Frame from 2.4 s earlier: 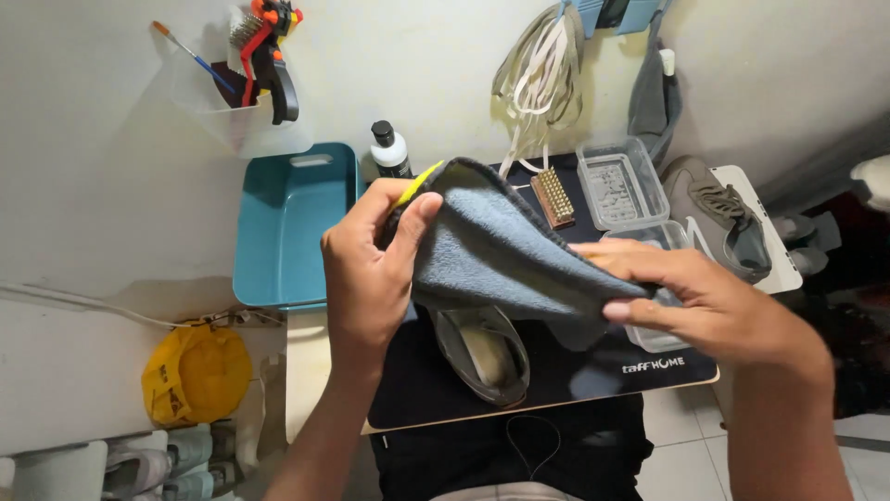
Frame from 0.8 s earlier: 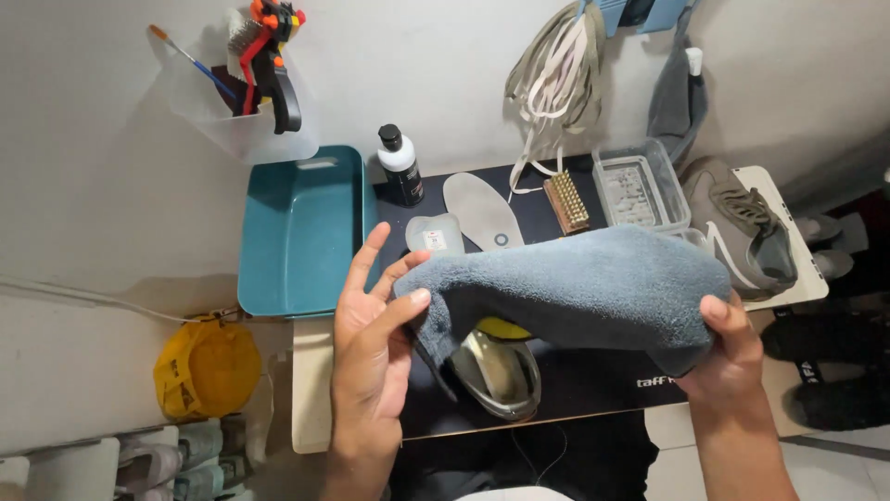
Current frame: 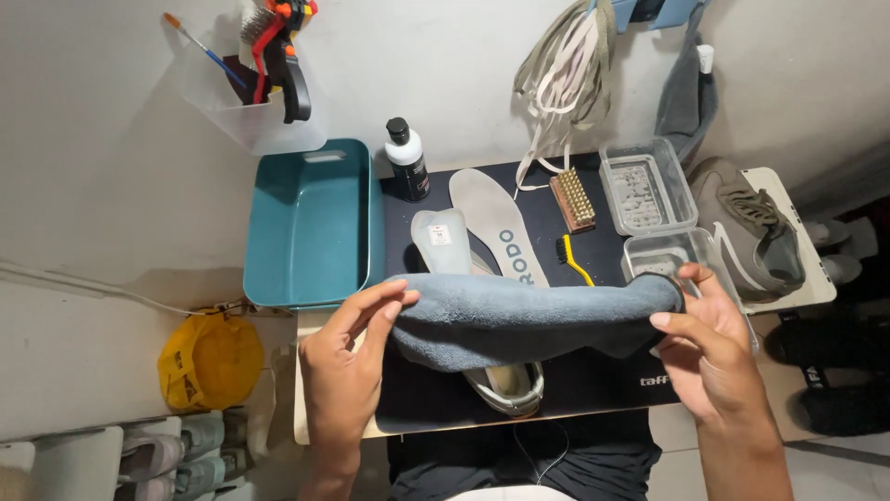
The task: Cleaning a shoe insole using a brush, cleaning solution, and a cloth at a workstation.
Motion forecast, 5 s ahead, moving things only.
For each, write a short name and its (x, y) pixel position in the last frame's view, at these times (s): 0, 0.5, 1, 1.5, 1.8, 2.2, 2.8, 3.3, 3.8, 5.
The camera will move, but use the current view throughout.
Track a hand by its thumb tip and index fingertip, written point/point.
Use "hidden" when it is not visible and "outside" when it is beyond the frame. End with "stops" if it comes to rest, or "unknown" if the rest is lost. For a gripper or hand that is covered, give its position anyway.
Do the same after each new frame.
blue-grey microfiber cloth: (528, 320) (562, 295) (521, 257) (572, 283) (661, 290) (674, 280) (573, 216) (479, 191) stops
grey BRODO insole: (499, 234) (499, 234) (499, 234) (499, 234) (499, 234) (513, 255) (403, 209) (335, 344) (396, 391) (470, 243)
wooden scrub brush: (573, 199) (573, 199) (573, 199) (573, 199) (573, 199) (573, 199) (566, 200) (561, 201) (562, 199) (515, 241)
left hand: (394, 305)/(403, 284) (369, 313)/(390, 300) (475, 275)/(490, 277) (543, 223)/(554, 202) (502, 240)/(531, 214) (512, 256)/(529, 232) (414, 204)/(393, 199) (380, 273)/(403, 253) (438, 279)/(495, 256) (487, 240)/(539, 236)
right hand: (658, 319)/(684, 273) (701, 283)/(722, 271) (526, 337)/(535, 290) (601, 283)/(609, 231) (709, 258)/(706, 241) (728, 253)/(727, 232) (594, 182)/(604, 157) (570, 188)/(579, 167) (566, 216)/(590, 181) (511, 245)/(508, 210)

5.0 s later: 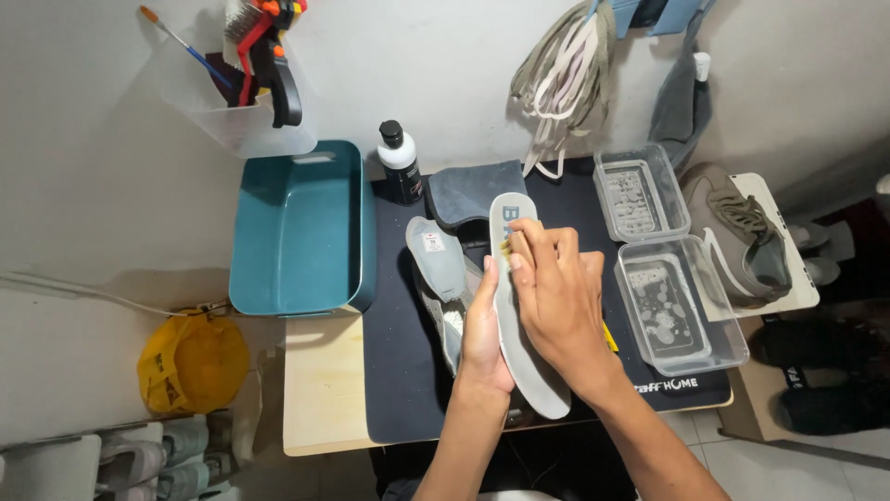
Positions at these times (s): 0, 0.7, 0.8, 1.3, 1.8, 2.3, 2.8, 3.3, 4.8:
grey BRODO insole: hidden (409, 255) (428, 269) (434, 277) (450, 332) hidden (416, 328) (412, 333) (425, 260)
wooden scrub brush: (517, 253) (545, 239) (553, 241) (494, 284) (491, 270) (481, 276) (471, 283) (488, 258) (482, 283)
left hand: (486, 249)/(539, 245) (478, 255)/(521, 243) (477, 263)/(527, 254) (464, 250)/(511, 233) (486, 268)/(513, 260) (489, 244)/(525, 239) (467, 254)/(500, 239) (487, 252)/(496, 243) (461, 248)/(493, 227)
right hand: (512, 256)/(509, 220) (552, 213)/(544, 184) (554, 215)/(550, 178) (494, 284)/(492, 258) (479, 270)/(482, 246) (471, 279)/(474, 258) (462, 288)/(464, 263) (484, 261)/(489, 236) (470, 287)/(471, 269)

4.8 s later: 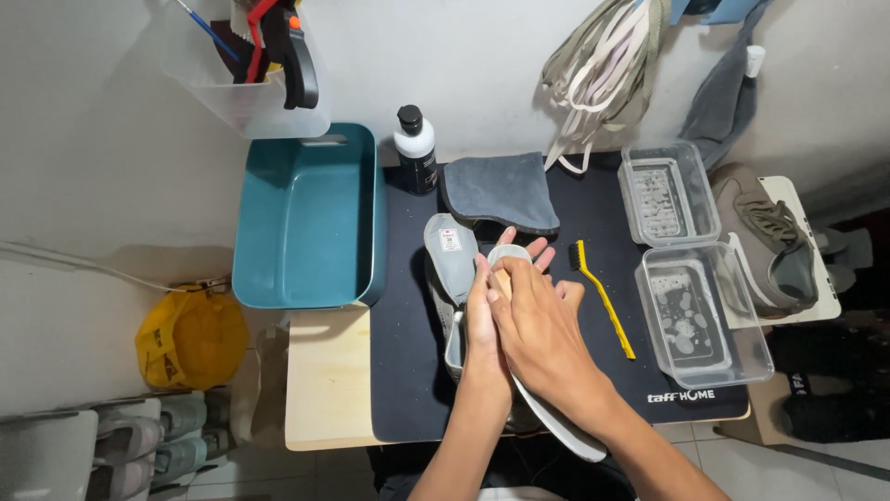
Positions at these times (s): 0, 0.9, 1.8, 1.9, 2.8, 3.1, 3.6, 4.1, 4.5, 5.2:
grey BRODO insole: (531, 358) (539, 360) (536, 266) (547, 243) (541, 266) (520, 270) (519, 263) (525, 277) (535, 276) (526, 289)
wooden scrub brush: (506, 292) (515, 258) (579, 295) (566, 287) (546, 265) (521, 327) (506, 325) (520, 292) (535, 273) (558, 243)
left hand: (481, 248)/(515, 226) (492, 251)/(524, 237) (493, 258)/(537, 233) (506, 261)/(544, 237) (514, 249)/(550, 240) (489, 263)/(532, 261) (476, 257)/(541, 260) (496, 260)/(530, 267) (495, 241)/(546, 245) (497, 260)/(547, 250)
right hand: (491, 294)/(492, 273) (510, 255)/(517, 231) (583, 265)/(586, 237) (565, 262)/(576, 230) (542, 240)/(548, 223) (510, 302)/(507, 282) (498, 299)/(494, 286) (504, 284)/(503, 273) (504, 268)/(509, 251) (561, 212)/(565, 197)

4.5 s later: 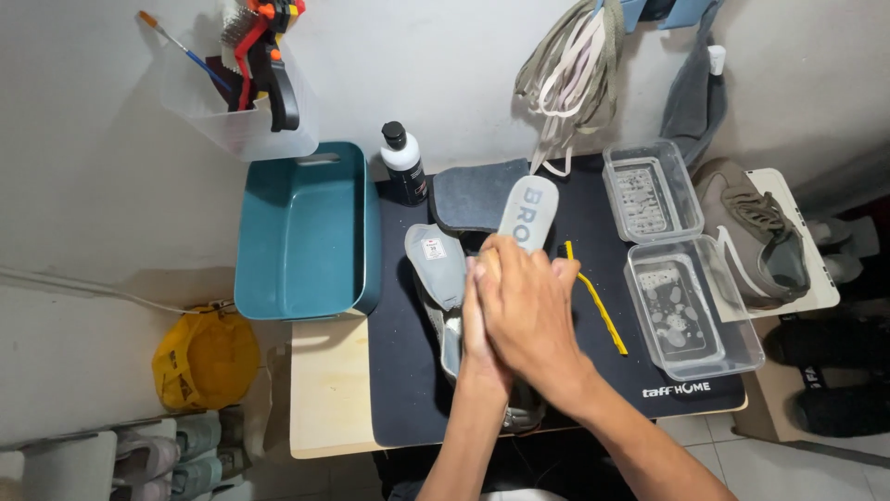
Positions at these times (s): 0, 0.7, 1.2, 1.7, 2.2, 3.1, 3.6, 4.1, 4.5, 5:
grey BRODO insole: (515, 276) (508, 288) (512, 281) (505, 280) (504, 281) (510, 290) (501, 291) (504, 259) (501, 253) (501, 251)
wooden scrub brush: (512, 272) (532, 243) (513, 275) (507, 290) (500, 303) (498, 308) (536, 368) (552, 319) (514, 295) (504, 274)
left hand: (474, 245)/(523, 245) (478, 262)/(526, 251) (489, 255)/(521, 243) (480, 252)/(521, 242) (487, 258)/(535, 240) (485, 259)/(544, 249) (469, 255)/(519, 235) (465, 266)/(526, 240) (477, 259)/(514, 247) (462, 253)/(513, 239)
right hand: (481, 269)/(486, 252) (531, 212)/(537, 199) (497, 260)/(515, 245) (493, 288)/(502, 286) (478, 294)/(498, 278) (484, 287)/(497, 282) (516, 352)/(516, 340) (555, 287)/(553, 269) (505, 265)/(517, 256) (495, 245)/(501, 239)

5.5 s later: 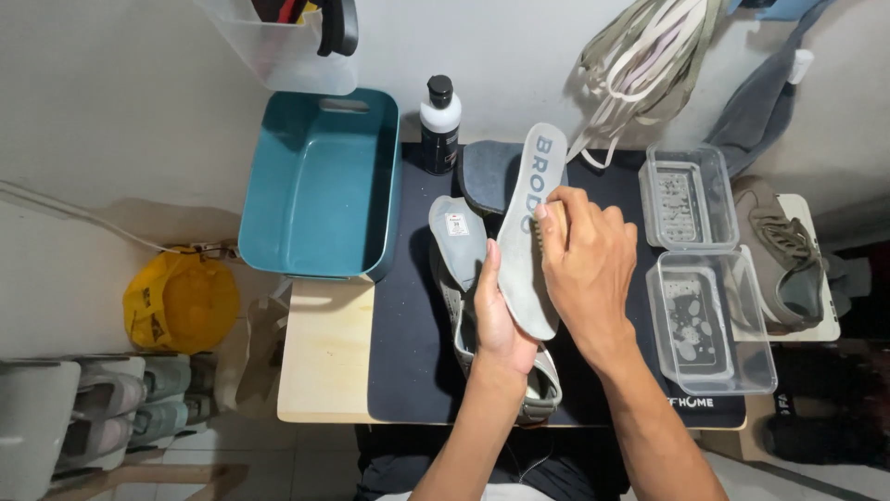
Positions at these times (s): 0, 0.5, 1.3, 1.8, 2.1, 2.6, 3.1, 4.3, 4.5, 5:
grey BRODO insole: (528, 232) (520, 237) (516, 239) (532, 237) (539, 246) (549, 251) (539, 271) (524, 278) (545, 290) (545, 302)
wooden scrub brush: (548, 237) (544, 247) (531, 282) (559, 227) (559, 241) (553, 260) (539, 267) (514, 312) (547, 238) (551, 236)
left hand: (480, 226)/(536, 211) (481, 231)/(532, 213) (483, 237)/(523, 233) (489, 243)/(526, 221) (498, 243)/(542, 221) (501, 244)/(549, 231) (500, 236)/(543, 221) (505, 237)/(544, 237) (513, 229)/(566, 228) (520, 233)/(567, 238)
right hand: (543, 204)/(550, 206) (541, 216)/(546, 216) (517, 262)/(518, 260) (555, 178)/(555, 174) (545, 212)/(567, 186) (525, 241)/(554, 222) (525, 227)/(546, 224) (496, 293)/(503, 292) (531, 216)/(545, 216) (536, 207)/(546, 210)

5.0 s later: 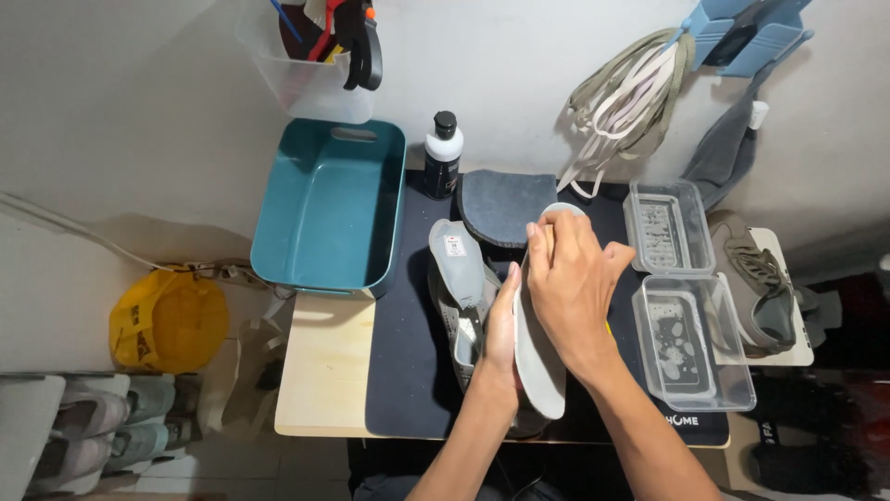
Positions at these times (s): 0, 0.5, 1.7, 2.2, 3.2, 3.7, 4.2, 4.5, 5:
blue-grey microfiber cloth: (506, 206) (506, 206) (506, 206) (506, 206) (532, 214) (617, 179) (571, 254) (562, 314) (584, 416)
grey BRODO insole: (540, 313) (537, 307) (526, 306) (511, 301) (514, 306) (534, 331) (529, 371) (516, 338) (517, 342)
wooden scrub brush: (547, 248) (541, 267) (597, 228) (602, 228) (622, 215) stops
left hand: (517, 249)/(559, 255) (517, 261)/(551, 263) (484, 264)/(532, 247) (465, 267)/(502, 241) (479, 269)/(499, 246) (503, 260)/(539, 255) (509, 330)/(496, 290) (485, 260)/(516, 229) (488, 270)/(520, 229)
right hand: (532, 225)/(540, 229) (519, 248)/(540, 249) (591, 220)/(595, 188) (601, 205)/(593, 195) (521, 234)/(529, 225) (558, 237)/(587, 188) (543, 356)/(503, 283) (541, 397)/(505, 344) (608, 457)/(543, 451)

